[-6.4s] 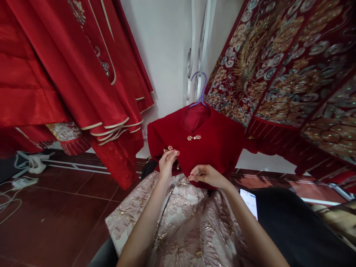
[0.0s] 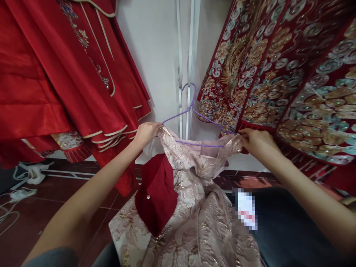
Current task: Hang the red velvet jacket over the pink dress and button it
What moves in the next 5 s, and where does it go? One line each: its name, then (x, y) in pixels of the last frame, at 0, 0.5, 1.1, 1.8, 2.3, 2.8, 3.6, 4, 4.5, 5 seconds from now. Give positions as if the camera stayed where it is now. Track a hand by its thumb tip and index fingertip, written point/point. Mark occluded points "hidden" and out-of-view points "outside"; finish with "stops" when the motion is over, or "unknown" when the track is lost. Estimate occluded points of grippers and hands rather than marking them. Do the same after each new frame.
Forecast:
red velvet jacket: (157, 193) (157, 193) (157, 193) (157, 193) (157, 193) (157, 193) (157, 193) (157, 193) (157, 193) (153, 183)
pink brocade dress: (192, 208) (191, 208) (197, 216) (199, 215) (198, 209) (195, 209) (191, 209) (191, 207) (193, 205) (190, 204)
left hand: (159, 127)/(160, 125) (150, 149)/(147, 151) (199, 153)/(198, 151) (198, 158)/(198, 159) (202, 156)/(202, 157) (178, 140)/(176, 140) (148, 144)/(146, 143) (154, 130)/(152, 130) (162, 152)/(155, 150) (151, 163)/(146, 161)

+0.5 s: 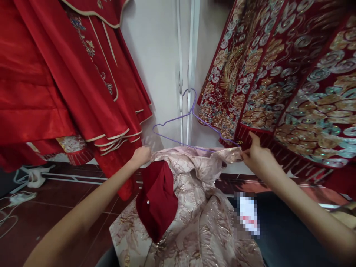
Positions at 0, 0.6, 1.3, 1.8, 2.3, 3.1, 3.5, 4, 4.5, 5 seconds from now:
red velvet jacket: (157, 199) (157, 199) (157, 199) (157, 199) (157, 199) (157, 199) (157, 199) (157, 199) (154, 186) (154, 151)
pink brocade dress: (192, 211) (198, 219) (200, 218) (199, 212) (196, 211) (192, 211) (192, 209) (194, 207) (191, 206) (190, 203)
left hand: (151, 152)/(148, 154) (200, 155)/(199, 154) (198, 161)/(198, 162) (202, 158)/(202, 160) (179, 143)/(176, 143) (149, 147)/(147, 146) (155, 133)/(153, 133) (163, 155)/(155, 153) (152, 166)/(147, 164) (168, 118)/(165, 119)

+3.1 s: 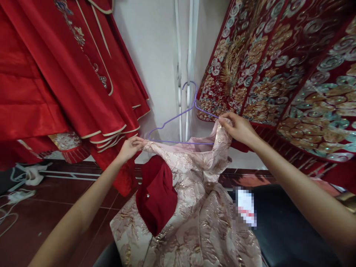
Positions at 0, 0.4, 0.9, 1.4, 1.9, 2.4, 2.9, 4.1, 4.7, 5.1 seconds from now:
red velvet jacket: (157, 193) (157, 193) (157, 193) (153, 183) (153, 148) (161, 141) (171, 123) (190, 132) (192, 135) (191, 144)
pink brocade dress: (192, 208) (192, 206) (194, 203) (192, 203) (191, 199) (184, 224) stops
left hand: (148, 143)/(145, 142) (153, 129)/(151, 129) (162, 152)/(154, 150) (151, 163)/(146, 160) (167, 113)/(164, 115) (171, 112)/(170, 115) (177, 97)/(179, 98) (155, 121)/(157, 114) (154, 132)/(152, 124) (177, 147)/(181, 140)
right hand: (220, 121)/(219, 119) (220, 120)/(217, 121) (224, 124)/(220, 123) (222, 124)/(221, 126) (222, 123)/(222, 129) (210, 125)/(209, 130) (186, 128)/(183, 128) (237, 126)/(237, 121) (221, 144)/(223, 137) (188, 159)/(189, 150)

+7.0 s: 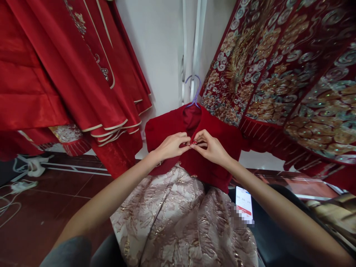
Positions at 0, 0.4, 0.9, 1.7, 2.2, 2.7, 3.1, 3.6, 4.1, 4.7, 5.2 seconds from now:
left hand: (191, 146)/(188, 147) (193, 144)/(189, 147) (176, 170)/(175, 162) (195, 181)/(199, 166) (176, 166)/(175, 164) (174, 160)/(174, 155) (174, 160)/(173, 155) (174, 157)/(174, 154) (176, 171)/(177, 168) (177, 177)/(181, 175) (182, 175)/(181, 175)
right hand: (193, 146)/(196, 141) (194, 145)/(196, 138) (188, 168)/(190, 157) (197, 161)/(204, 157) (180, 160)/(180, 153) (178, 157)/(177, 154) (178, 155)/(177, 153) (178, 154)/(176, 153) (193, 161)/(191, 160) (192, 176)/(193, 171) (189, 176)/(190, 172)

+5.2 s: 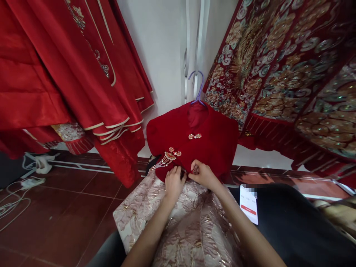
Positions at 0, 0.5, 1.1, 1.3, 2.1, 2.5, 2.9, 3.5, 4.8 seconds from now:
left hand: (184, 173)/(184, 173) (183, 172)/(183, 171) (185, 172)/(183, 170) (184, 173)/(183, 170) (183, 174)/(183, 170) (184, 172)/(182, 172) (175, 155)/(174, 153) (178, 152)/(171, 152) (187, 133)/(193, 123)
right hand: (192, 174)/(193, 170) (189, 176)/(190, 171) (186, 170)/(187, 169) (187, 169)/(187, 168) (189, 172)/(189, 168) (188, 171)/(188, 170) (197, 180)/(197, 178) (195, 180)/(195, 178) (195, 131)/(197, 123)

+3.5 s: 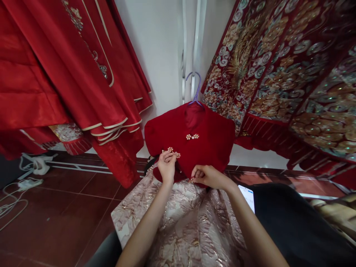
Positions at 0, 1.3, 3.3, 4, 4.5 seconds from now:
red velvet jacket: (191, 142) (190, 146) (149, 151) (136, 157) (166, 167)
pink brocade dress: (184, 224) (184, 224) (184, 224) (181, 201) (192, 207)
purple hanger: (195, 99) (195, 99) (195, 99) (193, 107) (196, 108)
left hand: (176, 153)/(169, 153) (184, 133)/(190, 124) (140, 137)/(142, 133) (125, 136)/(124, 133) (178, 209)/(188, 185)
right hand: (193, 181)/(193, 178) (192, 131)/(194, 124) (212, 129)/(219, 122) (208, 114)/(216, 124) (210, 113)/(218, 122)

